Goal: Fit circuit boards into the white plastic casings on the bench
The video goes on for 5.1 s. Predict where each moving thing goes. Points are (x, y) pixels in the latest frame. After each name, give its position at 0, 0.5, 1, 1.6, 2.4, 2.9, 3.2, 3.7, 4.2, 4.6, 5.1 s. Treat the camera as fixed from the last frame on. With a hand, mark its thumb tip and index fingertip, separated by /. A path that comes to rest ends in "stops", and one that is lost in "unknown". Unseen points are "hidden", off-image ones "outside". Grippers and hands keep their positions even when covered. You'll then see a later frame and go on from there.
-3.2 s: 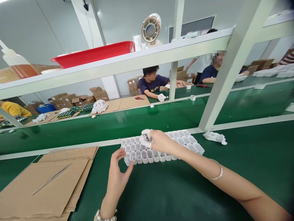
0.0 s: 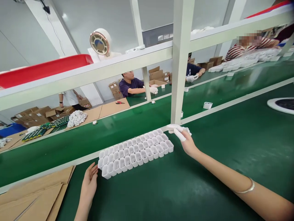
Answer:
left hand: (97, 171)/(95, 163) (90, 167)/(97, 162) (92, 168)/(99, 160) (92, 167)/(99, 160) (91, 167)/(98, 160) (87, 166)/(94, 159) (87, 161)/(96, 154) (91, 160)/(99, 154) stops
right hand: (174, 130)/(167, 126) (168, 133)/(160, 133) (166, 133)/(158, 134) stops

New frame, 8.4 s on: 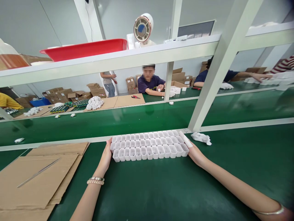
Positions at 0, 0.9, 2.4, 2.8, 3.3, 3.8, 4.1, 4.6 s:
left hand: (108, 141)/(114, 137) (109, 140)/(114, 137) (109, 141)/(113, 137) (109, 141)/(113, 137) (109, 141)/(113, 137) (109, 141)/(113, 137) (109, 141)/(113, 137) (109, 153)/(110, 146)

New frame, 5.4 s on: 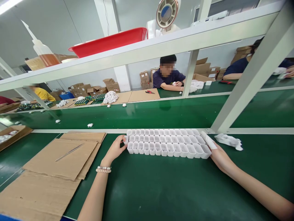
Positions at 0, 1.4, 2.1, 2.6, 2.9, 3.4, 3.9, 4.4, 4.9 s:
white plastic casing: (126, 140) (119, 139) (119, 140) (119, 140) (119, 140) (121, 139) (119, 138) (123, 142) (137, 157)
circuit board with white cover: (90, 125) (90, 125) (90, 125) (90, 125) (90, 125) (90, 125) (100, 129) (110, 133) (130, 155)
left hand: (127, 145)/(126, 143) (122, 137)/(120, 136) (119, 142)/(119, 141) (119, 142)/(119, 142) (119, 143)/(119, 142) (120, 141)/(120, 141) (118, 140)/(118, 140) (123, 143)/(123, 141) (137, 154)/(137, 152)
right hand: (205, 139)/(200, 134) (204, 138)/(200, 134) (205, 138)/(201, 134) (205, 139)/(200, 134) (207, 138)/(203, 136) (153, 135)/(151, 129) unknown

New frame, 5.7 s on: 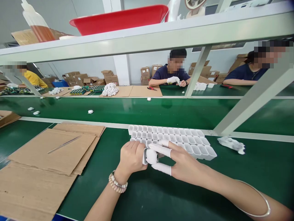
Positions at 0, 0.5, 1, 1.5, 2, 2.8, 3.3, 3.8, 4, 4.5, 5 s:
white plastic casing: (145, 157) (146, 156) (146, 156) (143, 153) (144, 154) (153, 151) hidden (158, 124) (205, 121) stops
circuit board with white cover: (152, 157) (151, 156) (150, 156) (143, 152) (144, 154) (146, 151) (161, 135) (167, 118) (170, 118) (178, 119) (178, 119)
circuit board with white cover: (90, 112) (90, 112) (90, 112) (90, 112) (90, 112) (90, 112) (90, 112) (90, 112) (90, 112) (112, 114) hidden
left hand: (144, 153)/(145, 151) (145, 154)/(145, 152) (145, 155)/(145, 153) (141, 153)/(143, 149) (142, 153)/(144, 150) (146, 151)/(146, 142) (133, 138)/(136, 129) (128, 136)/(131, 131) (129, 135)/(130, 134) (128, 133)/(125, 126) (130, 135)/(129, 127)
right hand: (156, 165)/(147, 150) (154, 164)/(147, 147) (155, 169)/(145, 152) (155, 167)/(148, 145) (153, 171)/(152, 165) (152, 161)/(148, 142) (162, 137)/(160, 128) (168, 119)/(169, 119) (154, 119)/(154, 113) (127, 116)/(128, 113) (142, 118)/(141, 115)

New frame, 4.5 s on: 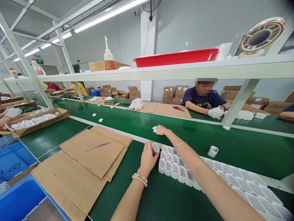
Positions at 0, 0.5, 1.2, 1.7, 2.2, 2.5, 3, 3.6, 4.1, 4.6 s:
white plastic casing: (155, 148) (165, 152) (212, 202) (209, 199) (207, 198) (207, 197) (210, 197) (211, 197) (213, 199) (213, 201)
circuit board with white cover: (155, 130) (224, 154) (264, 207) (244, 204) (239, 203) (240, 202) (245, 203) (236, 196) (249, 199) (250, 202)
left hand: (157, 152)/(155, 144) (163, 155)/(163, 146) (204, 220)/(198, 204) (206, 219)/(198, 203) (208, 216)/(200, 203) (208, 214)/(205, 201) (211, 213)/(208, 205) (204, 200)/(203, 201) (204, 201)/(206, 203) (207, 206)/(208, 207)
right hand: (154, 132)/(154, 130) (181, 140)/(177, 136) (224, 217)/(203, 186) (222, 219)/(202, 190) (218, 217)/(215, 206) (217, 215)/(216, 206) (221, 215)/(221, 206) (225, 218)/(203, 177) (220, 213)/(210, 191) (221, 214)/(212, 194)

